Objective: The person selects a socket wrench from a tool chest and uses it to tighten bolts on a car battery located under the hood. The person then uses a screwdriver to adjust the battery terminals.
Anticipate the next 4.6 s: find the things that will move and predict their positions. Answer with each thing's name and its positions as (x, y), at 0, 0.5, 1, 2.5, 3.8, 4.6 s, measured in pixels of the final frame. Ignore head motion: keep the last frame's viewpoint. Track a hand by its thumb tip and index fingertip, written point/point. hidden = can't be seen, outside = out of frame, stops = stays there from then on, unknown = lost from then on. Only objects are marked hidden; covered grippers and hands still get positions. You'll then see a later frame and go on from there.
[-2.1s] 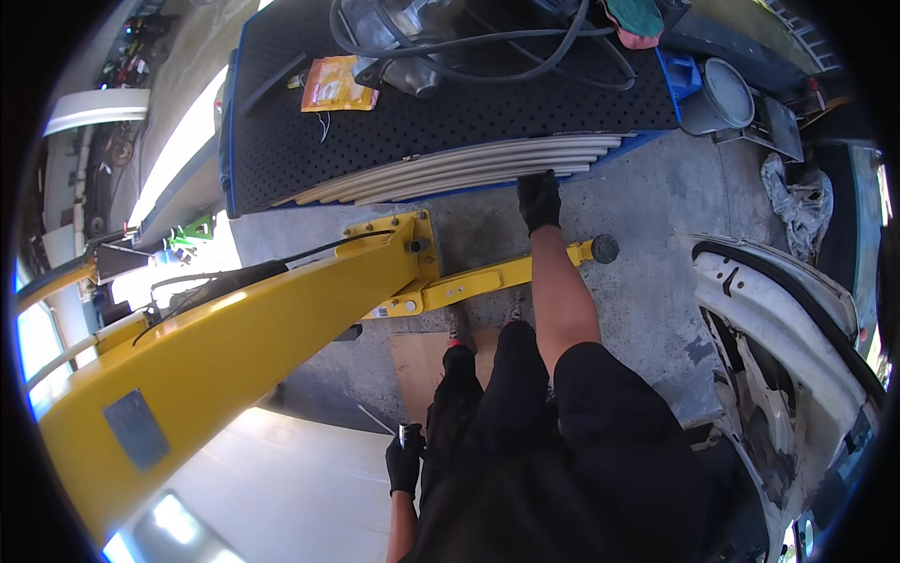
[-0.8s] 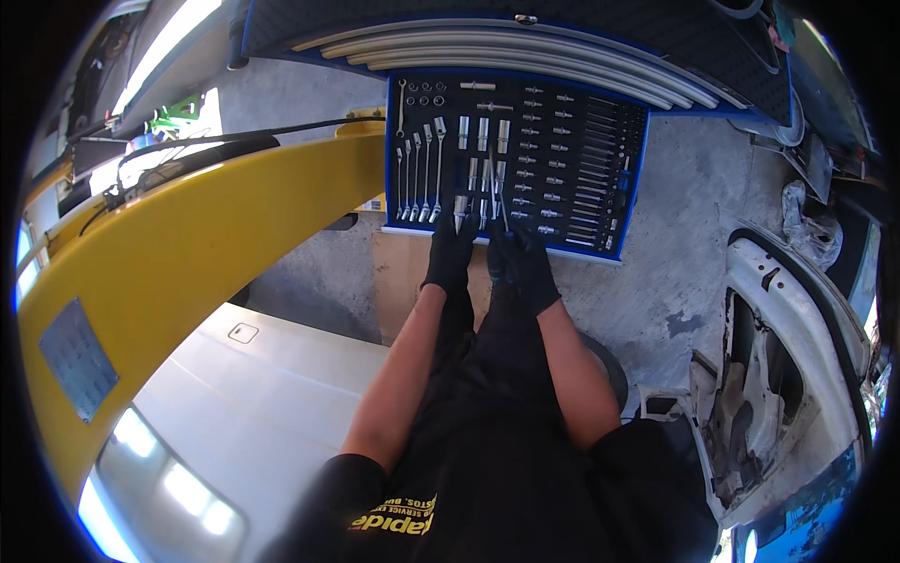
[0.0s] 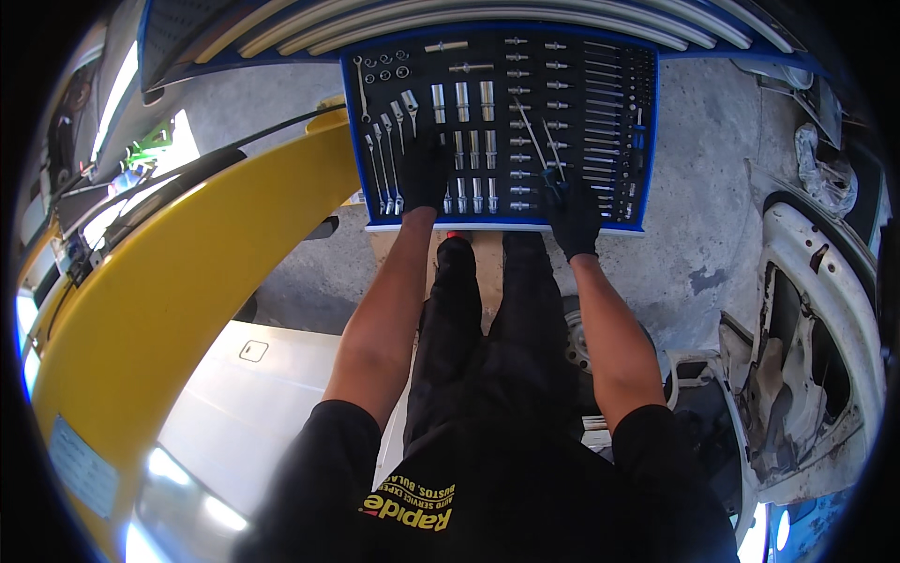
blue drawer of pliers, hammer and screwdrivers: hidden hidden hidden (506, 71) (507, 128) (476, 54)
slim chrome wrench: (554, 151) (521, 174) (488, 198) hidden hidden hidden
blue and black screwdriver: (541, 158) (541, 158) (558, 140) (634, 176) (571, 164) hidden
left hand: (450, 146)/(442, 130) (445, 155)/(445, 132) (455, 231)/(453, 229) (395, 351)/(398, 343) (430, 215)/(441, 226) (396, 154)/(411, 156)
right hand: (545, 191)/(569, 168) (543, 192)/(554, 175) (563, 171)/(571, 149) (582, 153)/(591, 157) (569, 158)/(584, 155) (642, 23)/(607, 21)

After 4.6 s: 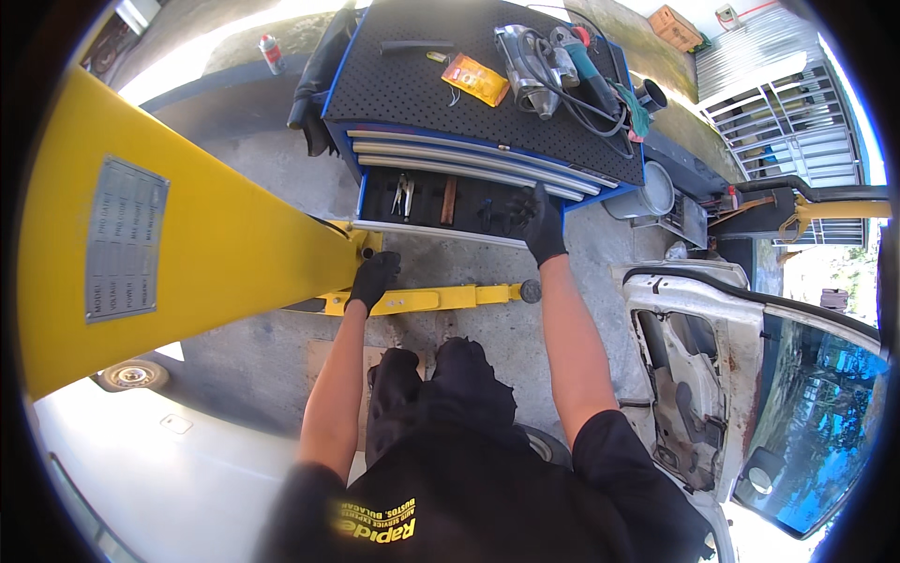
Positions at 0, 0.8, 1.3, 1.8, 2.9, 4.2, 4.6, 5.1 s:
blue drawer of ratchets and sockets: hidden (477, 150) (473, 174) (466, 208) (459, 157) (470, 256) stops
left hand: (393, 255)/(396, 263) (356, 356)/(362, 353) (379, 359)/(382, 356) (403, 337)/(406, 332) (395, 437)/(398, 431) (488, 321)/(473, 285) stops
right hand: (541, 189)/(523, 190) (576, 168)/(559, 163) (570, 200)/(548, 202) (563, 259)/(541, 275) (563, 168)/(557, 160) (560, 205)/(560, 193) (515, 181)/(514, 170) (493, 171)/(494, 165)

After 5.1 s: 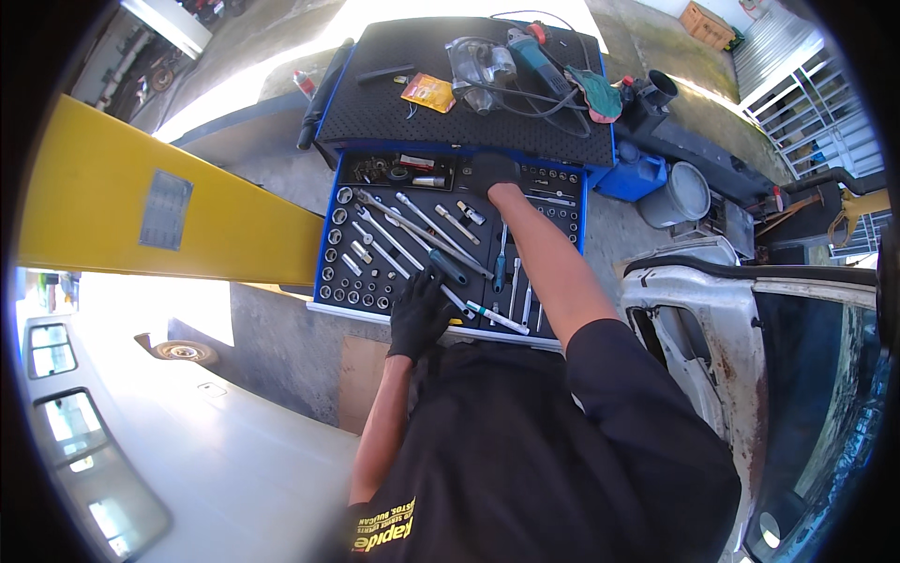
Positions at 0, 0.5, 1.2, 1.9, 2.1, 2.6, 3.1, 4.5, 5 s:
small dark-handled ratchet: hidden hidden (479, 272) (501, 286) stops
right hand: (470, 171)/(475, 167) (471, 184)/(475, 179) (484, 261)/(485, 247) (528, 173)/(535, 168) stops

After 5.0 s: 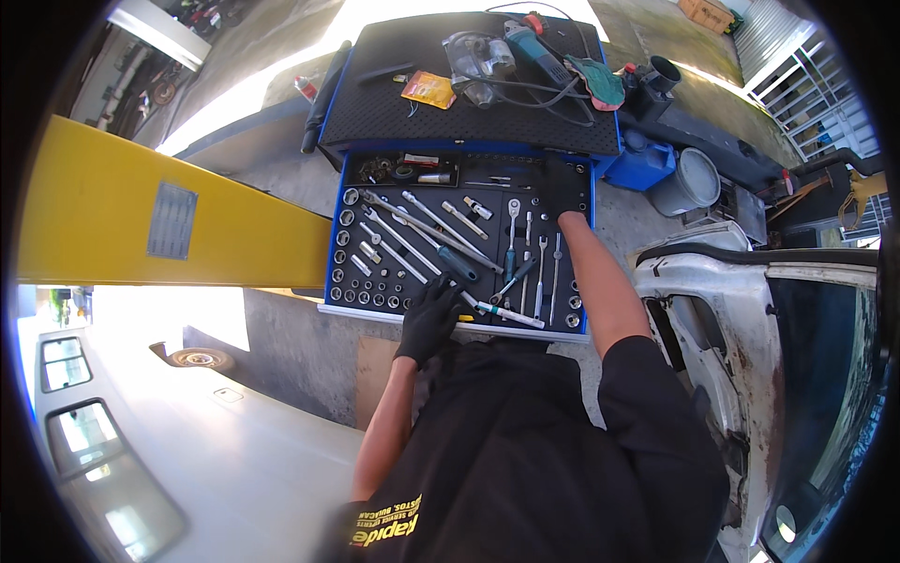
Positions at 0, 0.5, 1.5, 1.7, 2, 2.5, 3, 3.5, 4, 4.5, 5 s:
small dark-handled ratchet: (515, 280) (515, 280) (515, 280) (515, 280) (502, 310) (507, 293) (443, 330) (450, 464) (514, 507) (530, 545) (542, 535)
small chrome socket: hidden hidden hidden hidden hidden (456, 290) (416, 346) (471, 452) (514, 523) (523, 561) (536, 557)
left hand: (457, 308)/(460, 285) (459, 308)/(462, 284) (459, 307)/(460, 284) (456, 306)/(458, 283) (472, 289)/(478, 284) (445, 294)/(454, 279) (404, 355)/(408, 336) (466, 469)/(461, 456) (522, 526)/(507, 517) outside/(512, 562) outside/(525, 557)
right hand: (536, 166)/(541, 162) (537, 164)/(542, 163) (539, 161)/(546, 156) (538, 168)/(546, 166) (485, 293)/(486, 274) (513, 296)/(512, 284) (439, 343)/(439, 334) (451, 477)/(451, 469) (520, 516)/(520, 511) (537, 549)/(528, 554) (544, 539)/(534, 545)

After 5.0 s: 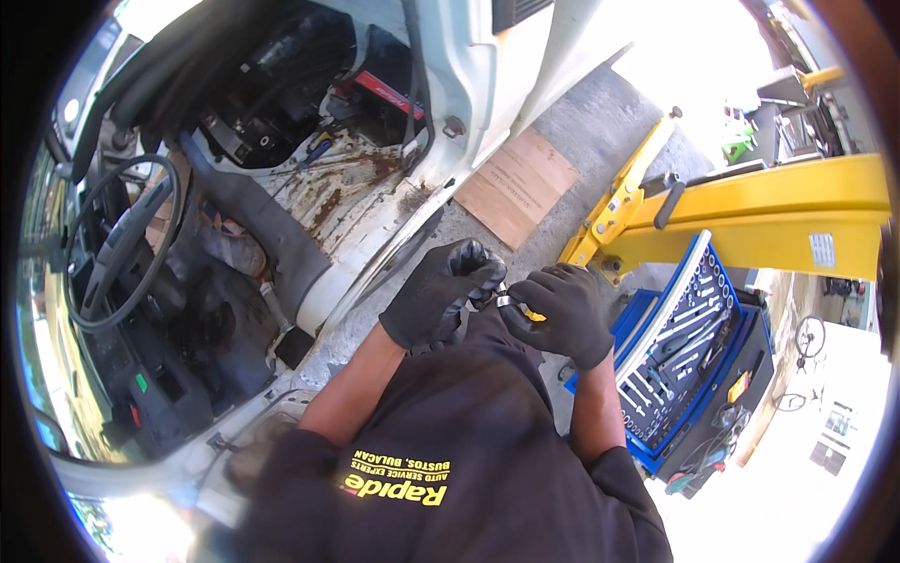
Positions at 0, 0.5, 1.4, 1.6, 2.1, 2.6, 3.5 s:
small dark-handled ratchet: (508, 304) (479, 260) (624, 372) stops
small chrome socket: (498, 287) (489, 245) hidden hidden hidden hidden hidden
long steel breaker bar: (697, 342) (697, 342) (697, 342) (697, 342) (697, 342) (689, 330) (666, 327)
left hand: (499, 264)/(498, 267) (481, 253)/(496, 246) (686, 328)/(681, 326) (706, 333)/(706, 335) (710, 317)/(714, 321) (710, 313)/(710, 313) (715, 323)/(719, 333)
right hand: (514, 309)/(521, 295) (490, 276)/(500, 267) (642, 376)/(645, 377) (671, 378)/(675, 384) (688, 363)/(693, 366) (685, 362)/(688, 367) (694, 367)/(695, 378)

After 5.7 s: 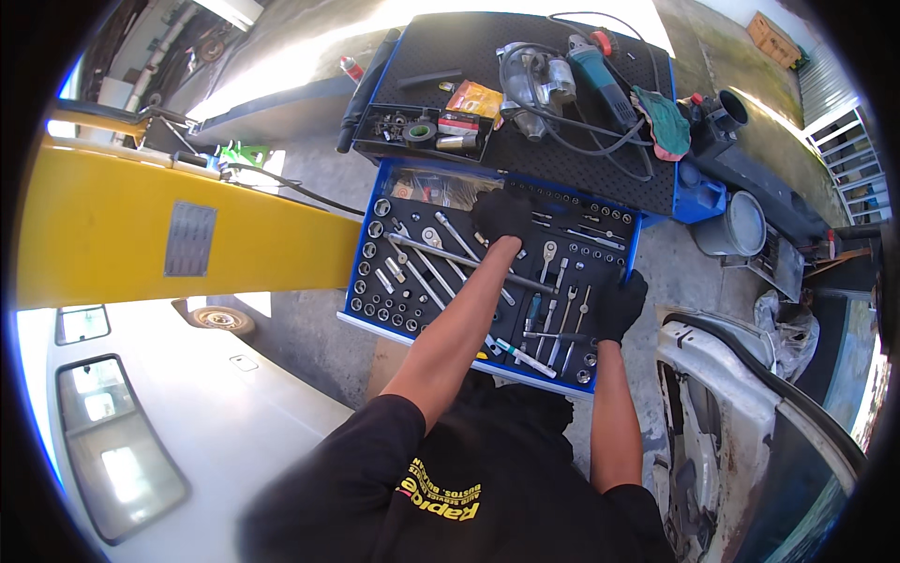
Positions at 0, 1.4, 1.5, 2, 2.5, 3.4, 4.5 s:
black foam insert with small sockets: (571, 215) (571, 215) (571, 215) (571, 215) (567, 215) (566, 211) (605, 222)
clear plastic bag of small parts: (433, 190) (420, 188) (424, 188) (436, 188) (436, 188) (436, 188) (514, 204)
left hand: (515, 189)/(502, 202) (466, 194)/(456, 178) (488, 193)/(473, 182) (512, 190)/(491, 199) (512, 195)/(504, 195) (492, 206)/(491, 177) (596, 204)/(564, 206)
right hand: (615, 268)/(625, 272) (611, 269)/(625, 273) (612, 270)/(626, 273) (610, 267)/(623, 272) (613, 267)/(625, 272) (612, 268)/(626, 269) (577, 274)/(590, 255)

